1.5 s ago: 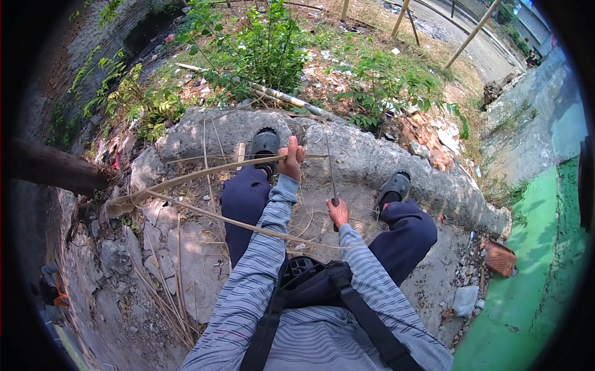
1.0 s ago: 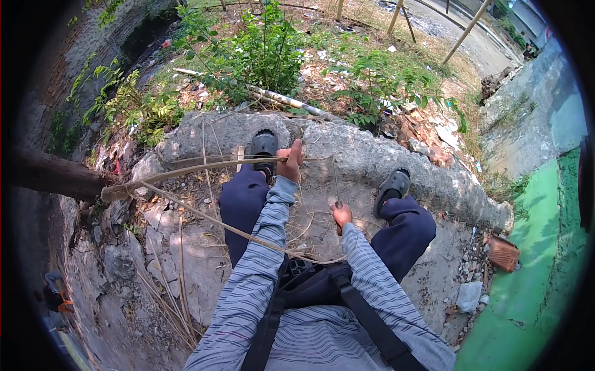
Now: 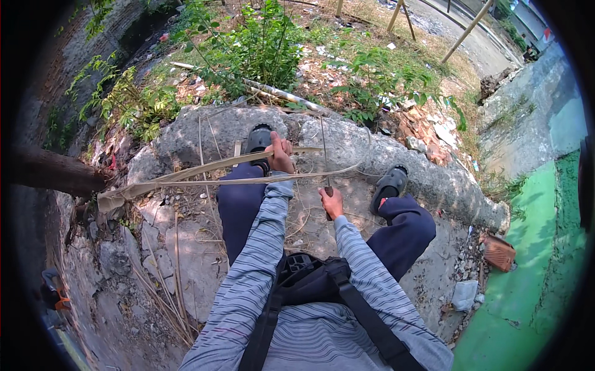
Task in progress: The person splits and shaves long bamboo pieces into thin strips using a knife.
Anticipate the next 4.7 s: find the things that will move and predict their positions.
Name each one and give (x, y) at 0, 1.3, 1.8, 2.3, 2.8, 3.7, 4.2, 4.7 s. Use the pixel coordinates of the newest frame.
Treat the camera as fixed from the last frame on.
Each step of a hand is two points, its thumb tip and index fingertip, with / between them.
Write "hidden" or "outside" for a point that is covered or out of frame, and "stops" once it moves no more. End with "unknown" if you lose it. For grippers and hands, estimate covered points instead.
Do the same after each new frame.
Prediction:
long split bamboo strip: (210, 166) (212, 163) (209, 160) (210, 163) (217, 164) (294, 164) (210, 161) (205, 170)
long knife with dark handle: (326, 170) (315, 167) (327, 176) (330, 179) (334, 192) (340, 213) (328, 174) (322, 179)
left hand: (272, 133)/(280, 154) (278, 132)/(284, 155) (280, 132)/(285, 154) (282, 134)/(284, 158) (282, 131)/(288, 155) (326, 145)/(320, 166) (285, 137)/(290, 161) (271, 139)/(278, 163)
right hand: (320, 190)/(324, 196) (312, 191)/(314, 196) (321, 195)/(322, 200) (323, 194)/(325, 199) (326, 206)/(328, 210) (336, 208)/(338, 212) (321, 193)/(324, 200) (316, 199)/(318, 203)

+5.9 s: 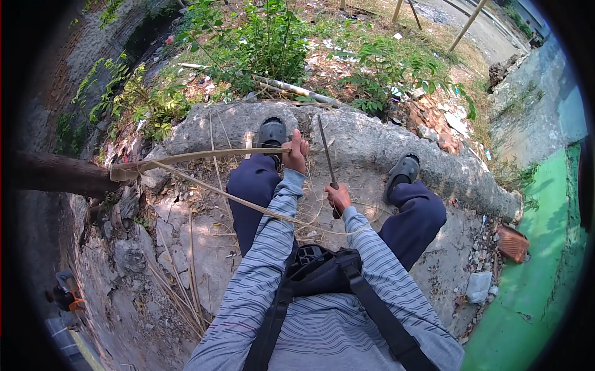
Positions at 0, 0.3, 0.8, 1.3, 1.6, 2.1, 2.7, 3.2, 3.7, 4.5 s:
long split bamboo strip: (214, 153) (217, 165) (221, 172) (233, 176) (236, 180) (240, 182) (239, 178) (223, 175) (219, 175) (219, 171)
long knife with dark handle: (330, 167) (319, 157) (322, 161) (334, 173) (327, 165) (322, 150) (337, 149) (325, 152) (321, 152) (325, 158)
left hand: (294, 130)/(295, 153) (291, 128)/(295, 151) (283, 129)/(291, 152) (281, 131)/(290, 152) (286, 129)/(293, 152) (287, 130)/(295, 151) (289, 129)/(296, 151) (277, 131)/(286, 153) stops
right hand: (325, 188)/(330, 191) (319, 185)/(323, 188) (320, 186)/(323, 191) (327, 190)/(330, 194) (322, 184)/(327, 187) (320, 169)/(321, 165) (330, 169)/(332, 172) (328, 172)/(332, 176) (324, 172)/(329, 175) (326, 170)/(331, 171)

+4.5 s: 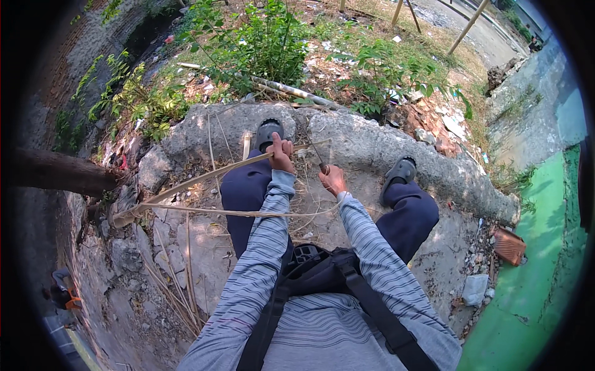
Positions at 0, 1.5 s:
long knife with dark handle: (320, 160) (326, 171)

